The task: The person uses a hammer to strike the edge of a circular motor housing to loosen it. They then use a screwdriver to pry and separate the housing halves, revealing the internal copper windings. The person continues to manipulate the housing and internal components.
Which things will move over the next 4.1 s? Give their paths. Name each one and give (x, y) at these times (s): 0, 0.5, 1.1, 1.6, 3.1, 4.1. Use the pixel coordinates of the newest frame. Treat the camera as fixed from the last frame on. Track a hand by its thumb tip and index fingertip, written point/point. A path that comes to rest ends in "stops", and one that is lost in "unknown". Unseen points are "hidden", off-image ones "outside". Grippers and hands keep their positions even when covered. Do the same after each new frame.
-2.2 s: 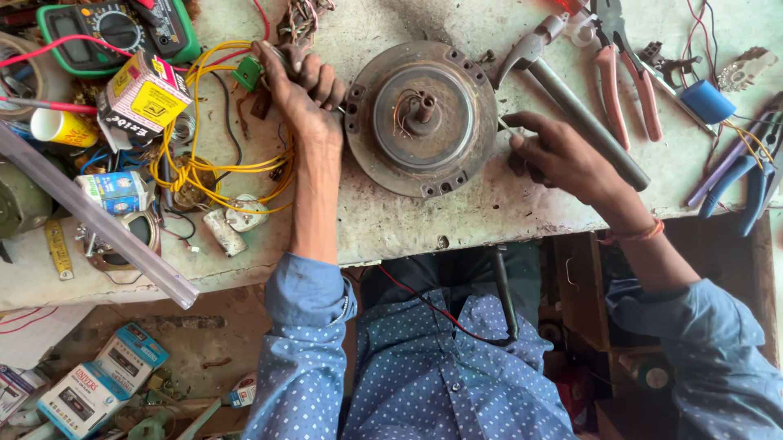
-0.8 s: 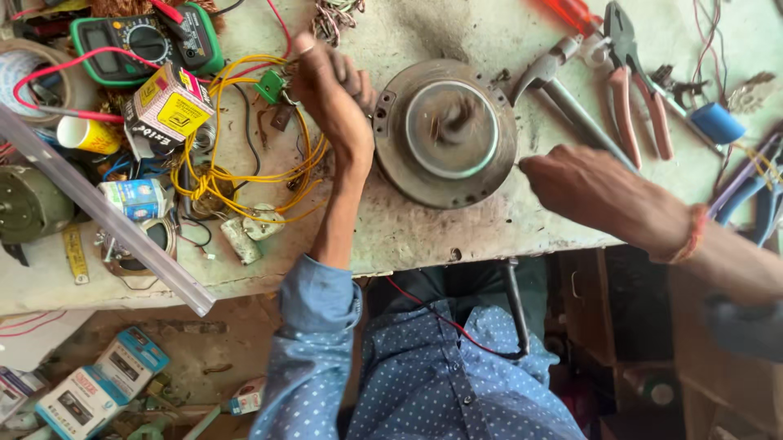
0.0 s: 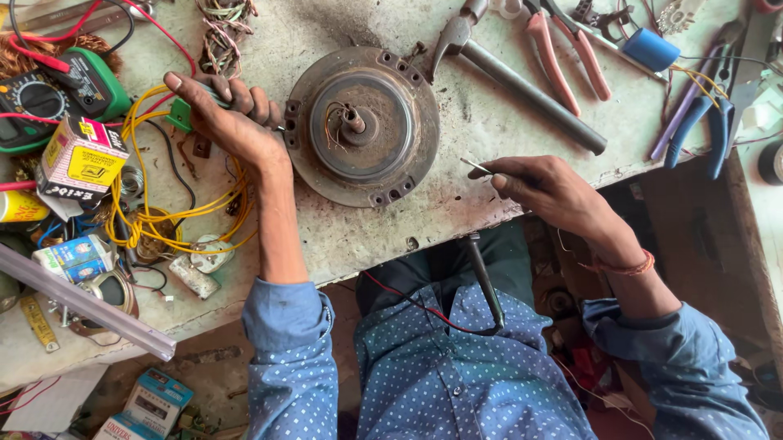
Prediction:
clear yellowish tester screwdriver: (226, 103) (225, 103) (222, 101) (225, 91) (248, 63) (232, 85)
small red-handled screwdriver: (487, 171) (471, 153) (465, 145) (460, 147) (466, 117) (472, 110)
left hand: (165, 87)/(221, 100) (163, 86)/(221, 99) (165, 82)/(222, 98) (169, 71)/(225, 90) (206, 37)/(246, 70) (178, 57)/(231, 77)
right hand: (494, 183)/(482, 170) (482, 171)/(464, 144) (483, 150)/(454, 136) (466, 153)/(468, 154) (474, 125)/(480, 120) (479, 116)/(487, 119)

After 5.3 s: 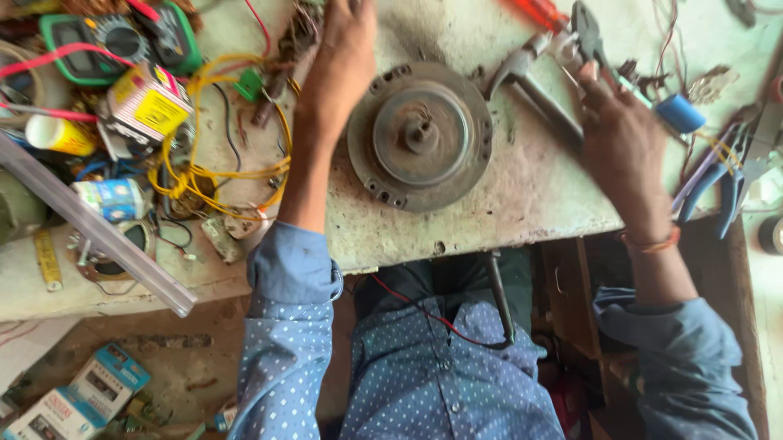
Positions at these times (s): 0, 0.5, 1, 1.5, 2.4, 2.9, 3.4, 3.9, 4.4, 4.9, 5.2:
round metal fan motor housing: (420, 137) (420, 137) (422, 137) (441, 124) (457, 98) (433, 104) (448, 76) (428, 100) (449, 107) (441, 90) (437, 84)
right hand: (583, 105)/(582, 77) (529, 122)/(542, 86) (494, 111)/(481, 105) (598, 50)/(543, 109) (585, 40)/(593, 9) (506, 54)/(494, 34) (566, 24)/outside (516, 59)/(491, 37) (512, 61)/(498, 25) (443, 66)/outside (532, 98)/(566, 53)

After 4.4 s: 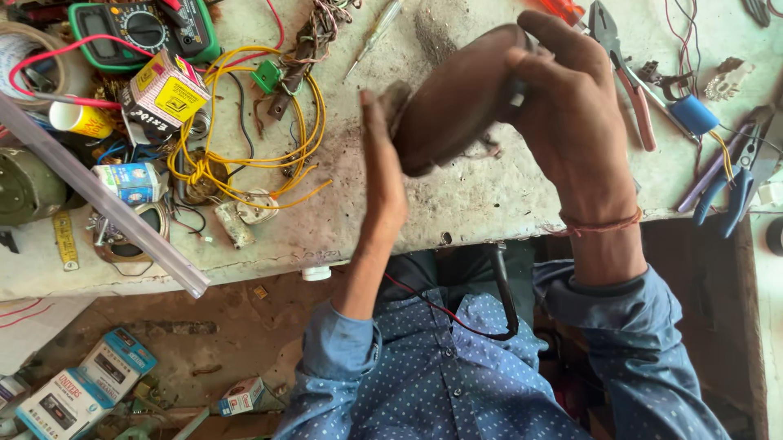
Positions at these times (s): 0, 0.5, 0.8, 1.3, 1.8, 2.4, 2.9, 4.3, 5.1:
round metal fan motor housing: (460, 100) (454, 83) (451, 77) (450, 69) (444, 68) (377, 63) (373, 72) (346, 71) (396, 99)
claw hammer: (581, 120) (581, 120) (581, 120) (577, 113) (680, 146) (611, 131) (594, 128) (550, 131) (550, 131)
left hand: (360, 100)/(396, 84) (485, 99)/outside (441, 159)/outside (443, 144)/outside (441, 138)/outside (386, 130)/outside (381, 150)/outside (359, 96)/(303, 50) (437, 112)/outside
right hand: (524, 55)/(512, 19) (457, 58)/outside (543, 93)/(578, 49) (564, 111)/(580, 101) (678, 135)/(657, 128) (601, 117)/(577, 121) (586, 107)/(563, 107) (389, 137)/(390, 102) (442, 83)/(444, 83)

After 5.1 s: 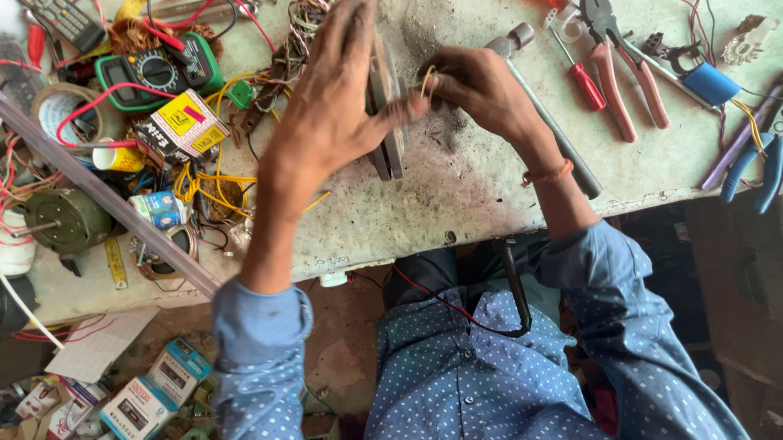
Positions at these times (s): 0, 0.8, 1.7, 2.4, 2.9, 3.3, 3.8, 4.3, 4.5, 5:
round metal fan motor housing: (384, 104) (379, 102) (310, 122) (280, 181) (282, 177) (300, 173) (406, 136) (390, 136) (389, 134) (381, 131)
claw hammer: (544, 120) (680, 125) (599, 102) (523, 107) (543, 107) (543, 107) (543, 107) (543, 107) (544, 99) (575, 141)
left hand: (422, 111)/outside (380, 158)/outside (325, 175)/(265, 22) (325, 157)/(279, 81) (286, 136)/(273, 107) (299, 116)/(290, 99) (417, 75)/(403, 37) (403, 201)/(362, 44) (394, 205)/(365, 43) (390, 180)/(346, 29)
right hand: (430, 82)/(435, 82) (697, 67)/(675, 81) (634, 30)/(598, 48) (518, 97)/(522, 107) (408, 155)/(401, 107) (306, 204)/(314, 150) (399, 145)/(414, 83) (529, 111)/(550, 73) (545, 114)/(566, 99) (577, 128)/(554, 145)

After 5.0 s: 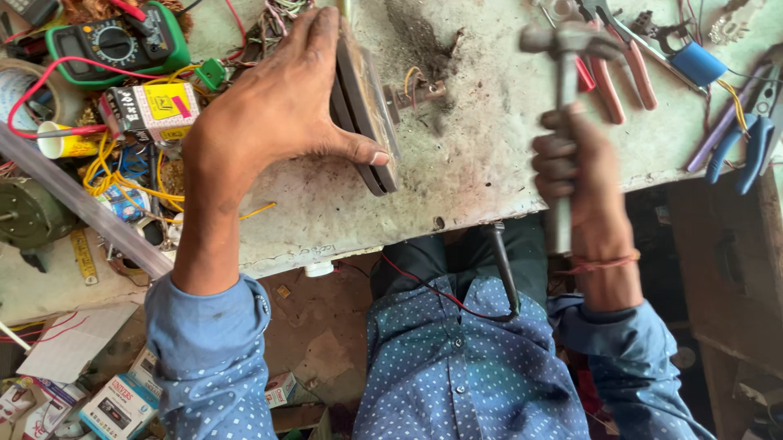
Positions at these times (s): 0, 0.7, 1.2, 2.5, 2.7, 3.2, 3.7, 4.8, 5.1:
round metal fan motor housing: (366, 110) (333, 119) (324, 128) (305, 162) (362, 137) (382, 130) stops
claw hammer: (565, 120) (492, 151) (511, 129) (542, 118) stops
left hand: (377, 162)/outside (360, 170)/(295, 19) (353, 149)/(278, 15) (272, 183)/(232, 119) (321, 165)/(294, 107) (318, 137)/(321, 101) (325, 133)/(325, 99) stops
right hand: (566, 108)/(543, 126) (501, 146)/(505, 179) (509, 145)/(516, 157) (347, 131)/(340, 120) (379, 123)/(369, 103) (392, 151)/(388, 99) (384, 142)/(410, 103) (398, 149)/(393, 102) (388, 147)/(410, 101)

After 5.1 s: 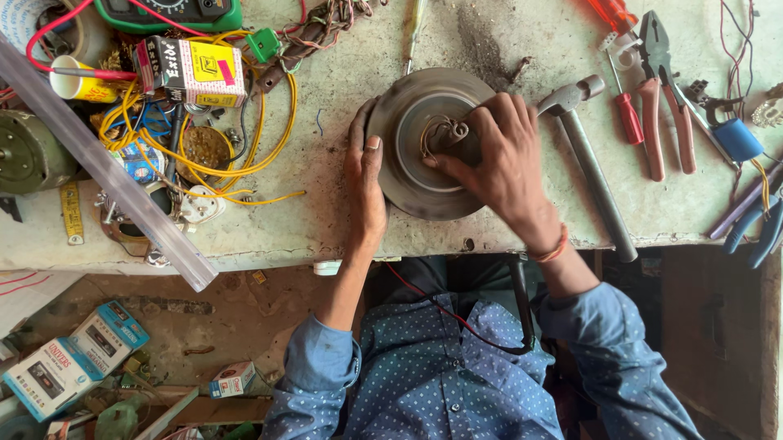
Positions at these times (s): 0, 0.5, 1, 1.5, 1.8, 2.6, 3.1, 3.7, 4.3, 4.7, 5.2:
round metal fan motor housing: (436, 143) (438, 143) (461, 176) (464, 169) (464, 185) (486, 190) (481, 203) (453, 145) (455, 143) (468, 136) (548, 106)
claw hammer: (587, 163) (587, 163) (587, 163) (587, 163) (587, 163) (587, 163) (587, 163) (587, 163) (586, 149) (547, 164) (558, 198)
left hand: (375, 139)/(371, 100) (361, 144)/(370, 98) (396, 174)/(446, 167) (382, 175)/(415, 155) (416, 182)/(451, 166) (416, 195)/(436, 181) (445, 196)/(462, 187) (456, 218)/(376, 118) (452, 224)/(390, 121) (462, 215)/(419, 106) (513, 181)/(591, 23)
right hand: (432, 162)/(466, 121) (455, 141)/(455, 117) (492, 152)/(491, 130) (501, 160)/(499, 141) (496, 182)/(497, 159) (525, 185)/(531, 163) (514, 185)/(515, 164) (467, 138)/(467, 115) (574, 153)/(591, 146) (549, 154)/(528, 146) (574, 181)/(546, 176)

